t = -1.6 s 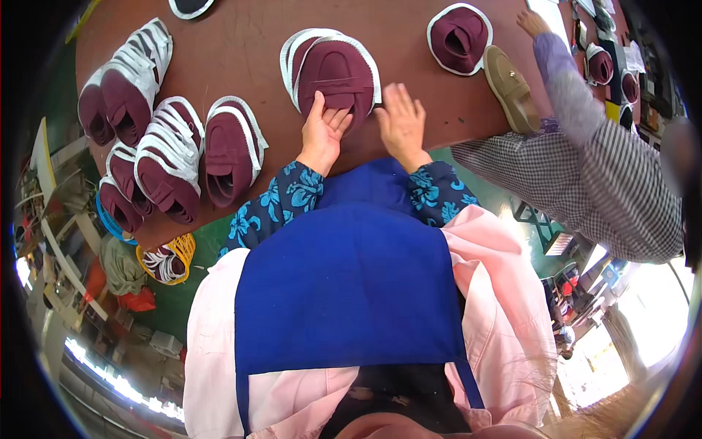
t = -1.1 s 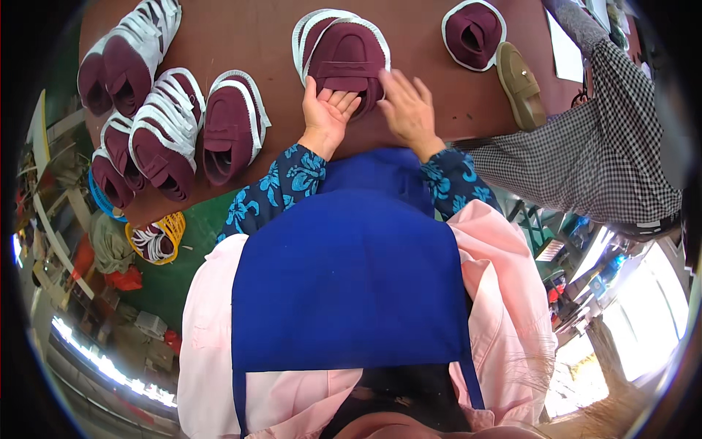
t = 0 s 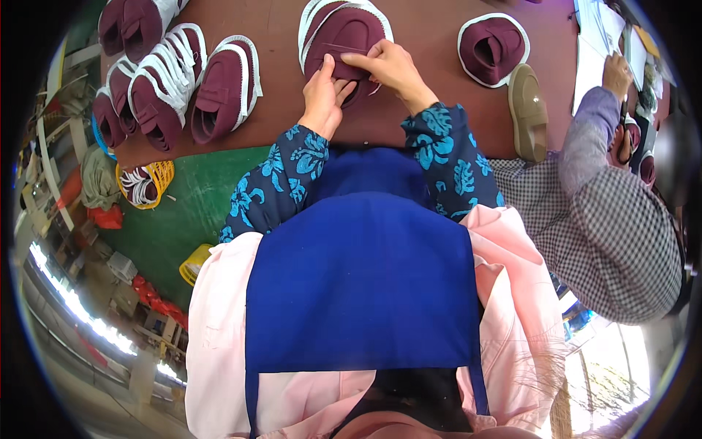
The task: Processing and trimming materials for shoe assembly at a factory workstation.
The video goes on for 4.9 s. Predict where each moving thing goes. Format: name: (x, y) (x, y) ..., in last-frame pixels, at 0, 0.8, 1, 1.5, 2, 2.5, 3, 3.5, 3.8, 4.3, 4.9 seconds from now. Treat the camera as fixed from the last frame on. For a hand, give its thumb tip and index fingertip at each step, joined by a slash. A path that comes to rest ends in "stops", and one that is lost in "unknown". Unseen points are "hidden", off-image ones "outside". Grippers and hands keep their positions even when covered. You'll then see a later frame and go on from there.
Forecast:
stack of maroon shoe uppers: (344, 46) (321, 64) (289, 113) (326, 67) (291, 100) (292, 83) (297, 80) (306, 68) (285, 87) (295, 82) (285, 93)
left hand: (331, 55)/(341, 59) (324, 108)/(322, 105) (290, 117)/(289, 103) (341, 114)/(329, 96) (297, 118)/(295, 103) (309, 108)/(299, 96) (329, 117)/(315, 104) (330, 117)/(314, 102) (297, 113)/(290, 98) (312, 115)/(302, 99) (303, 130)/(292, 115)
right hand: (356, 61)/(368, 60) (365, 93)/(367, 93) (398, 61)/(401, 59) (369, 83)/(373, 83) (397, 55)/(402, 55) (391, 61)/(394, 61) (393, 52)/(398, 48) (357, 74)/(360, 74) (390, 56)/(395, 57) (378, 64)/(376, 64) (386, 54)/(382, 53)

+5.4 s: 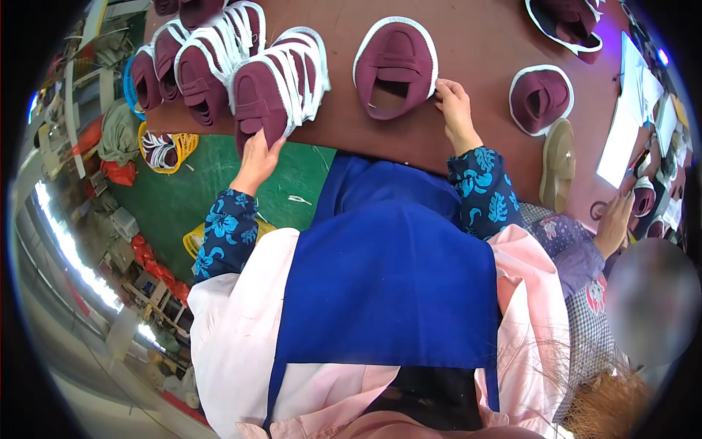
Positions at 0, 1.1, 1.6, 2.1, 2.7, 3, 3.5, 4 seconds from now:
stack of maroon shoe uppers: (269, 99) (275, 59) stops
maroon shoe upper: (395, 68) (412, 70) outside outside outside outside outside outside
maroon shoe upper: (541, 100) (543, 93) (446, 88) (445, 88) (233, 103) (326, 4) outside outside
left hand: (285, 140)/(279, 126) (409, 121)/(407, 103) (408, 74)/(408, 66) (435, 151)/(436, 131) (278, 142)/(267, 138) (337, 43)/(336, 31) (346, 27)/(353, 17) (361, 35)/(369, 16)
right hand: (439, 80)/(436, 80) (510, 101)/(522, 97) (452, 126)/(461, 117) (475, 92)/(456, 86) (451, 83)/(438, 84) (452, 83)/(441, 90) (457, 84)/(447, 95) outside

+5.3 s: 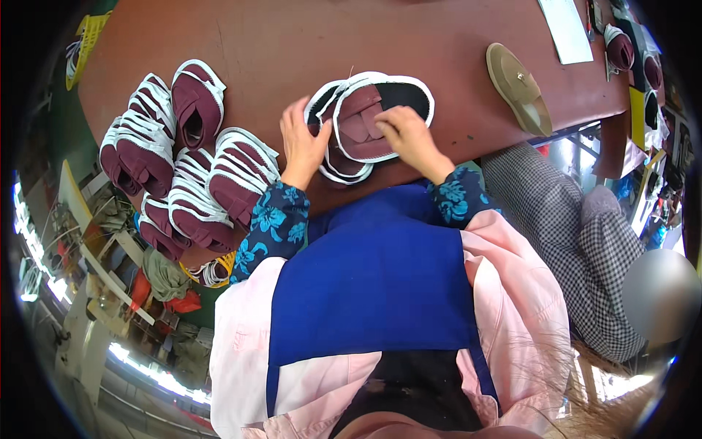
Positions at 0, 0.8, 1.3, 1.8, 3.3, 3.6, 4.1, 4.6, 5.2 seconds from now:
black-handled scissors: hidden hidden hidden hidden (530, 7) (506, 21) (364, 110) (421, 93) (489, 75)
left hand: (331, 121)/(316, 101) (306, 78)/(307, 78) (285, 105)/(293, 106) (300, 150)/(325, 146) (304, 146)/(299, 137) (328, 116)/(315, 112) (314, 98)/(312, 99) (311, 148)/(333, 152) (358, 146)/(349, 128)
right hand: (383, 125)/(383, 120) (368, 138)/(373, 126) (325, 145)/(340, 123) (322, 148)/(342, 144) (529, 25)/(546, 32) (506, 31)/(501, 32) (379, 121)/(384, 96) (423, 116)/(436, 88) (451, 80)/(451, 69)

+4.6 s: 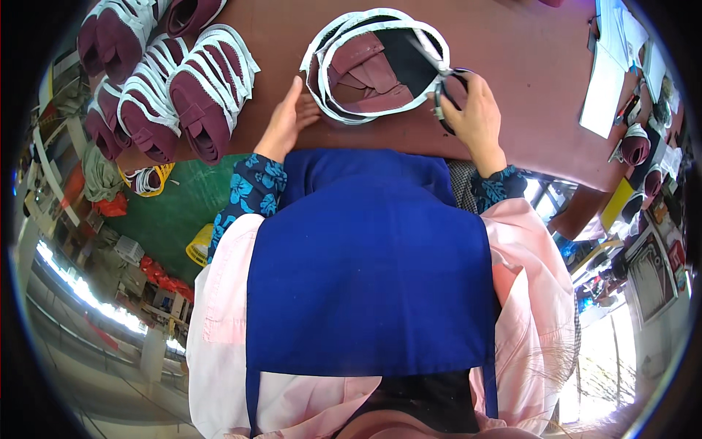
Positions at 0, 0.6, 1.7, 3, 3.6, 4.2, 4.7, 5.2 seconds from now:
small stack of maroon shoe uppers: (373, 66) (382, 69) (358, 88) (300, 116) (199, 93) (200, 103) stops
black-handled scissors: (443, 75) (511, 97) stops
left hand: (300, 76)/(319, 90) (357, 93)/(354, 71) (339, 138)/(327, 124) (347, 163)/(322, 149) (232, 123)/(198, 118) (270, 70)/(257, 59) unknown
right hand: (433, 96)/(460, 79) (477, 80)/(481, 71) (417, 93)/(416, 92) (354, 80)/(332, 76) (399, 81)/(393, 88) (418, 60)/(402, 70) outside (513, 1)/outside

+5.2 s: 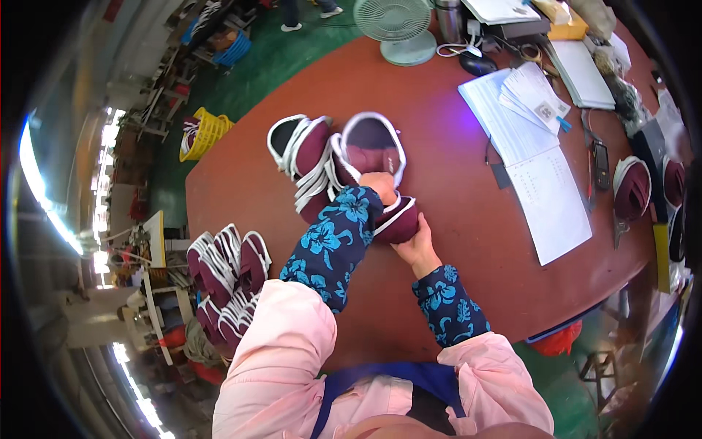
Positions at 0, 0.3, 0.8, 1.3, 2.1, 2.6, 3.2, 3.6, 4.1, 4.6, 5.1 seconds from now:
bunch of maroon shoe uppers: (393, 219) (391, 267) (345, 325) (353, 325) (339, 358) (355, 341) (351, 336) (327, 361) (337, 352) (342, 340) (251, 305)
bunch of maroon shoe uppers: (371, 154) (389, 228) (312, 330) (317, 331) (353, 327) (342, 314) (345, 340) (350, 334) (337, 342) (294, 339) (294, 339)
left hand: (393, 198)/(385, 188) (395, 268)/(402, 241) (333, 339)/(349, 330) (337, 315)/(338, 302) (339, 364)/(341, 353) (378, 364)/(368, 360) (373, 358)/(361, 346) (332, 367)/(331, 355) (352, 365)/(347, 352) (373, 369)/(357, 357) (277, 326)/(261, 318)
right hand: (421, 213)/(399, 210) (422, 267)/(417, 257) (355, 358)/(343, 347) (389, 329)/(393, 322) (406, 307)/(406, 304) (401, 314)/(402, 314) (386, 331)/(387, 330) (401, 304)/(402, 299) (385, 312)/(388, 307) (363, 331)/(368, 329) (396, 278)/(402, 271)

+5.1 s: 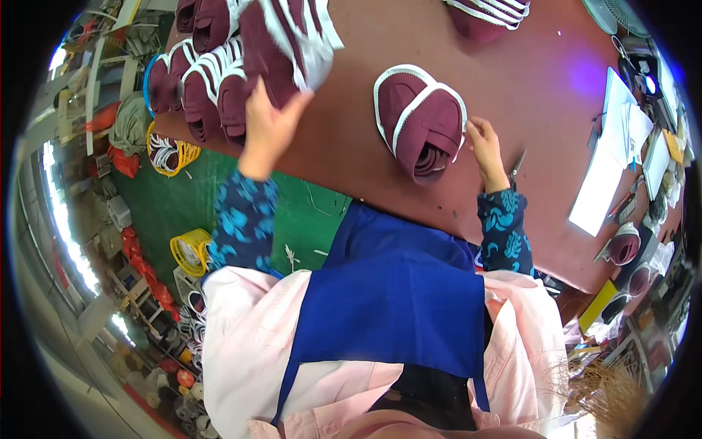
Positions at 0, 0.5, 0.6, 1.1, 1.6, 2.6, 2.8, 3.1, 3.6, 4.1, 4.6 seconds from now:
black-handled scissors: (516, 171) (516, 171) (516, 171) (516, 171) (516, 171) (516, 171) (507, 175) (506, 176) (456, 200) (454, 188) (458, 188)
bunch of maroon shoe uppers: (285, 44) (290, 4) (267, 31) stops
bunch of maroon shoe uppers: (422, 123) (437, 95) (445, 98) (443, 134) (439, 164) (428, 151) (440, 147) (449, 154) (448, 163) (446, 173) (445, 169)
left hand: (308, 92)/(282, 72) (296, 42)/(275, 31) (353, 84)/(337, 68) (394, 156)/(391, 152) (412, 177)/(411, 168) (419, 189)/(410, 166) (419, 182)/(408, 165) (415, 177)/(405, 159) (415, 173)/(403, 155) (416, 168)/(401, 150) (415, 169)/(400, 150)
right hand: (469, 123)/(470, 119) (465, 142)/(463, 142) (462, 139)/(461, 141) (454, 135)/(449, 136) (444, 147)/(437, 151) (468, 156)/(469, 157) (493, 185)/(508, 186) (495, 191)/(508, 192) (450, 211)/(470, 198) (451, 199)/(470, 190) (451, 201)/(472, 189)

